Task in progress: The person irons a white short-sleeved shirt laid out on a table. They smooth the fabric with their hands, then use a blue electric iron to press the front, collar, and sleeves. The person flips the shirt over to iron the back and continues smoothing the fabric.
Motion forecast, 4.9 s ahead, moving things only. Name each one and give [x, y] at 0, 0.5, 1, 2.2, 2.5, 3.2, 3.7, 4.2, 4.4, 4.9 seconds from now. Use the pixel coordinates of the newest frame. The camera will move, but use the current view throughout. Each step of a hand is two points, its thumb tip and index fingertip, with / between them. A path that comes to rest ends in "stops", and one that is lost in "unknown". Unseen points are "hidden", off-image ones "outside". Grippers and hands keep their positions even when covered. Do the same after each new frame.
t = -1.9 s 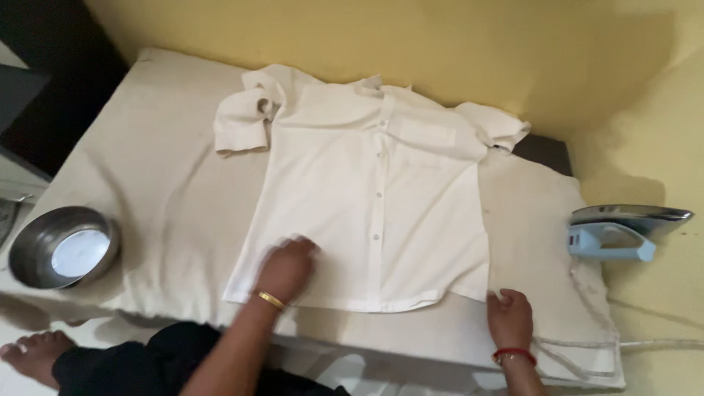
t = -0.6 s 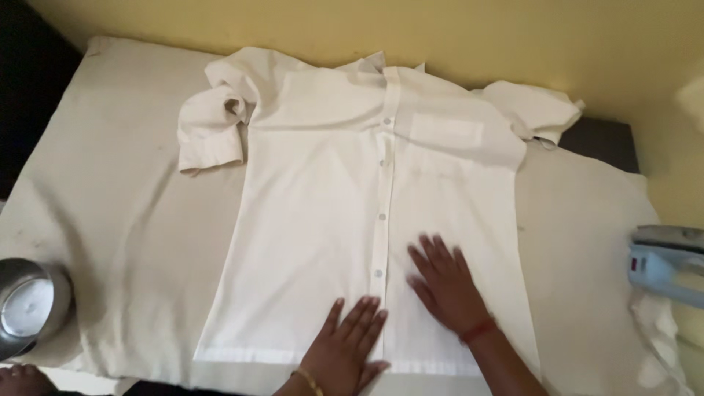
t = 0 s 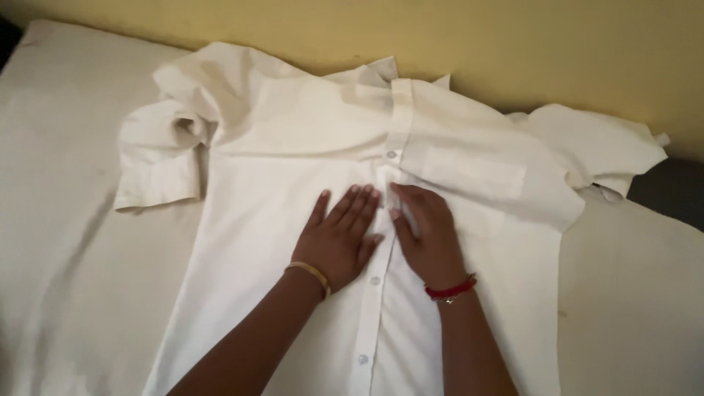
white button-up shirt: [374, 236] [371, 234] [373, 245] [373, 245] [373, 245] [373, 245] [368, 260] [367, 265] [368, 264] [385, 260]
left hand: [377, 240]/[377, 198] [343, 252]/[342, 213] [368, 281]/[370, 233] [358, 233]/[343, 190] outside/[393, 343] [334, 223]/[323, 178] outside outside outside outside
right hand: [393, 212]/[393, 186] [392, 214]/[395, 188] [424, 213]/[425, 190] [399, 247]/[402, 212] [407, 241]/[415, 209] [397, 247]/[407, 209] [428, 229]/[438, 194] outside outside outside

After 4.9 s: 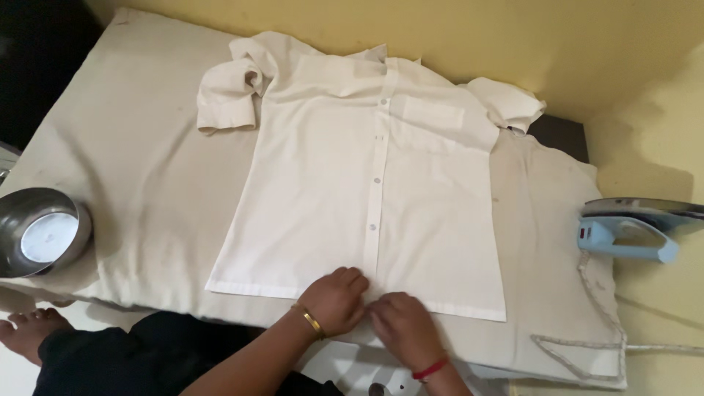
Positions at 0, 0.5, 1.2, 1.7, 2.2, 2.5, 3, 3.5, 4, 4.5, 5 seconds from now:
blue electric iron: [635, 228] [635, 228] [635, 228] [635, 228] [635, 228] [635, 228] [635, 228] [635, 228] [635, 228] [622, 216] [458, 202]
left hand: [362, 306]/[363, 290] [371, 279]/[374, 246] [372, 204]/[372, 176] [359, 159]/[362, 135] [359, 157]/[362, 142] [361, 159]/[362, 138] [307, 139]/[299, 111] [337, 311]/[349, 271] [283, 260]/[281, 256] [248, 244]/[245, 238] [252, 232]/[252, 222]
right hand: [382, 314]/[380, 305] [487, 287]/[506, 277] [384, 184]/[388, 159] [375, 171]/[379, 149] [375, 167]/[375, 141] [366, 155]/[369, 132] [366, 156]/[369, 133] [360, 150]/[367, 125] [384, 327]/[382, 295] [610, 217]/[640, 231] [488, 168]/[476, 175]

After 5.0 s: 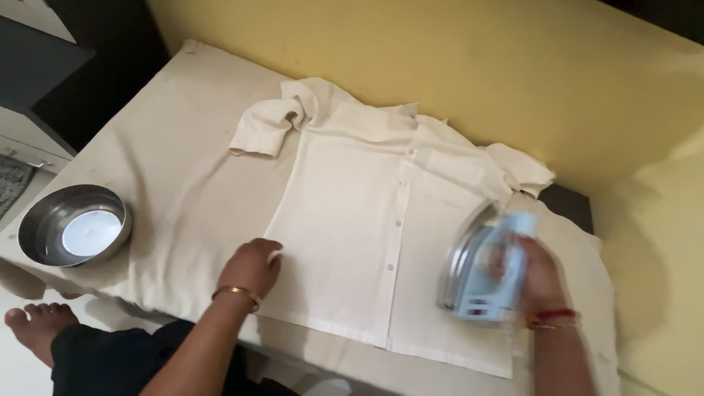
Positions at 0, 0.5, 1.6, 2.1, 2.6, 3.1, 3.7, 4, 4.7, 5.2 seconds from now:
blue electric iron: [486, 266] [363, 219] [350, 165] [313, 237] [311, 180] [272, 250] [326, 236] [306, 304] [283, 328] [372, 202]
left hand: [276, 258]/[278, 248] [282, 252]/[289, 240] [276, 244]/[264, 236] [260, 265]/[263, 264] [245, 251]/[241, 250] [234, 216]/[224, 233] [233, 211]/[223, 231] [233, 208]/[225, 222] [241, 213]/[233, 224] [250, 206]/[242, 217]
right hand: [518, 237]/[505, 242] [380, 180]/[382, 194] [362, 122]/[359, 134] [322, 197]/[323, 211] [319, 135]/[318, 153] [288, 208]/[291, 222] [320, 217]/[322, 212] [311, 301]/[303, 286] [289, 333]/[278, 315] [379, 162]/[397, 150]

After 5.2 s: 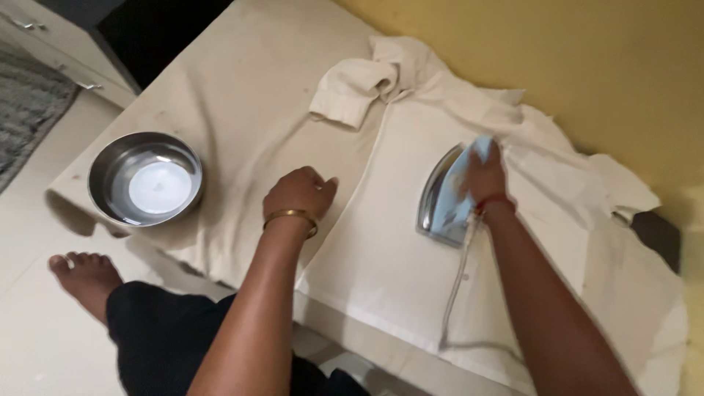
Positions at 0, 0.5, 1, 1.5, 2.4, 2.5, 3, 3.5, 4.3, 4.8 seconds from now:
blue electric iron: [453, 192] [430, 280] [665, 360] [556, 345] [497, 331] [485, 331] [540, 329] [497, 246] [505, 229] [485, 317]
left hand: [334, 182]/[320, 191] [328, 192]/[313, 198] [328, 245]/[309, 244] [311, 243]/[309, 246] [311, 249]/[306, 252] [316, 250]/[310, 251] [396, 335]/[417, 297] [395, 374]/[434, 339] [407, 382]/[441, 355] [433, 310]/[435, 272]
right hand: [471, 150]/[491, 137] [449, 246]/[472, 224] [674, 351]/[680, 331] [562, 337]/[553, 318] [501, 337]/[488, 320] [491, 340]/[481, 322] [556, 300]/[556, 287] [520, 215]/[534, 201] [528, 197]/[542, 185] [506, 290]/[524, 269]

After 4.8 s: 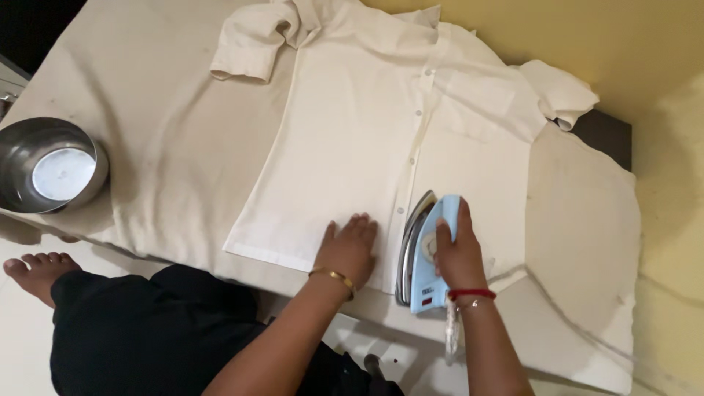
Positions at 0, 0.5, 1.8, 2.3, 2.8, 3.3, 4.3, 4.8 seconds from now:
blue electric iron: [426, 253] [499, 274] [435, 250] [431, 245] [441, 252] [448, 204] [432, 202] [427, 253]
left hand: [374, 256]/[374, 219] [399, 299]/[399, 250] [377, 302]/[392, 281] [373, 297]/[391, 277] [378, 275]/[385, 237] [280, 170]/[246, 162] [281, 161]/[267, 167] [280, 164]/[267, 168]
right hand: [441, 223]/[461, 199] [522, 244]/[548, 226] [449, 215]/[474, 186] [449, 217]/[472, 192] [451, 222]/[470, 189] [451, 196]/[447, 185] [441, 197]/[436, 190] [439, 257]/[431, 238]

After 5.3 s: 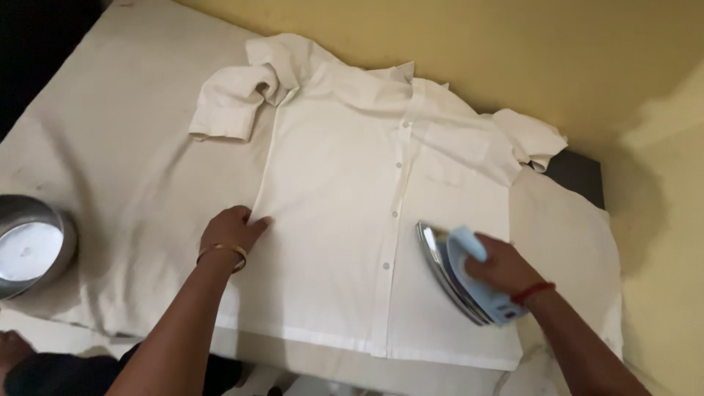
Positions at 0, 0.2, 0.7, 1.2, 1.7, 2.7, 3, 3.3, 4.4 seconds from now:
blue electric iron: [468, 275] [452, 260] [502, 264] [544, 372] [550, 324] [455, 328] [454, 327] [451, 328] [643, 320]
left hand: [267, 220]/[247, 233] [266, 222]/[248, 227] [264, 234]/[243, 237] [254, 257]/[242, 247] [253, 266]/[239, 251] [253, 268]/[236, 250] [254, 267]/[236, 247] stops
right hand: [461, 262]/[461, 251] [449, 228]/[450, 221] [520, 227]/[529, 235] [568, 335]/[571, 339] [546, 298]/[548, 299] [458, 341]/[461, 330] [457, 341]/[456, 330] [456, 337]/[458, 325] [637, 339]/[640, 335]

